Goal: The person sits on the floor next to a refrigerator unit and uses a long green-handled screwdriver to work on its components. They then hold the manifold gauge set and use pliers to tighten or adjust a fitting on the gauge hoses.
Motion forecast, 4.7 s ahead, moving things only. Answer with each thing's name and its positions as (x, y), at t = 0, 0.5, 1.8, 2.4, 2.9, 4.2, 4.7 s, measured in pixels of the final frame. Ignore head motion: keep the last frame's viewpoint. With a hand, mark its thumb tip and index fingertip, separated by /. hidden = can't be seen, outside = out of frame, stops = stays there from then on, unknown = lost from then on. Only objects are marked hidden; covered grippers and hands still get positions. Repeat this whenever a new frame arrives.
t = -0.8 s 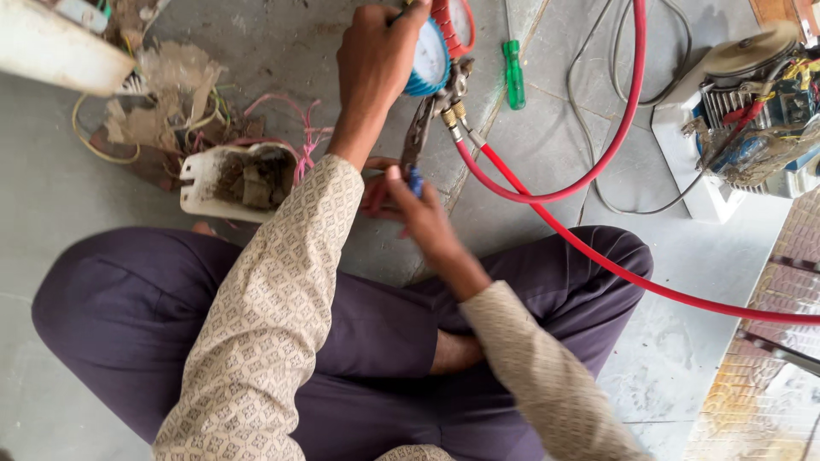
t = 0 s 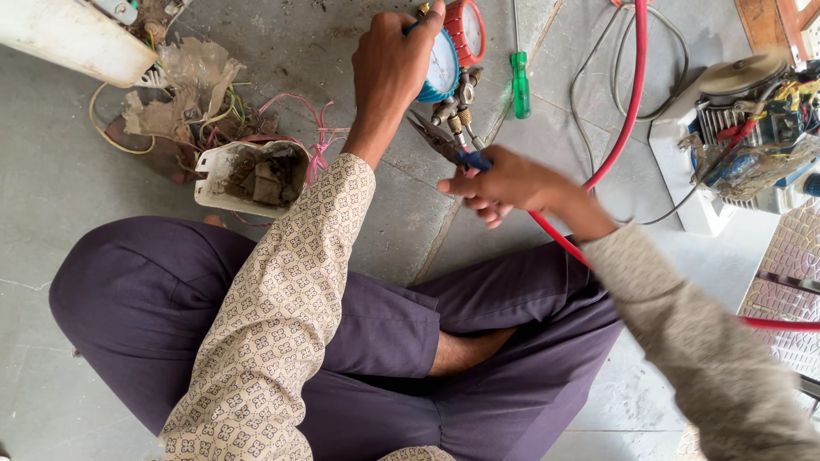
pliers with blue and red handles: (459, 155) (403, 154) (418, 153) (450, 159) (448, 156) (466, 155) (467, 148)
left hand: outside/(424, 39) outside/(416, 29) (443, 3)/(421, 35) outside/(426, 22) (447, 1)/(420, 29) (460, 0)/(428, 21) (457, 2)/(428, 24)
right hand: (438, 189)/(473, 194) (362, 137)/(357, 147) (371, 143)/(368, 146) (443, 169)/(441, 204) (428, 173)/(461, 195) (457, 170)/(463, 204) (461, 164)/(490, 196)

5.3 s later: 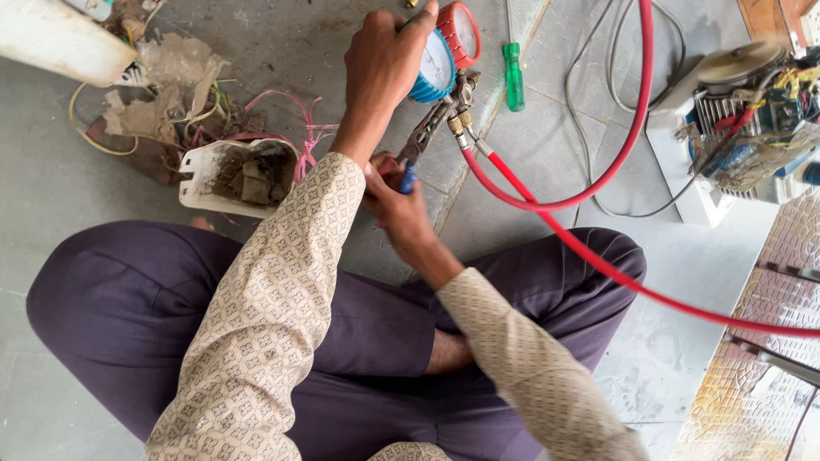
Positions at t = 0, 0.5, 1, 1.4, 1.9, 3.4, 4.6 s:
pliers with blue and red handles: (410, 152) (440, 155) (449, 151) (419, 159) (431, 157) (419, 160) (417, 150)
left hand: outside/(414, 27) (461, 8)/(426, 21) (462, 6)/(426, 19) (453, 3)/(426, 35) (457, 11)/(428, 23) (458, 13)/(427, 22) outside/(416, 17)
right hand: (361, 154)/(362, 168) (431, 171)/(429, 196) (432, 186)/(468, 194) (370, 177)/(384, 186) (416, 170)/(402, 191) (398, 169)/(375, 188) (373, 153)/(376, 165)

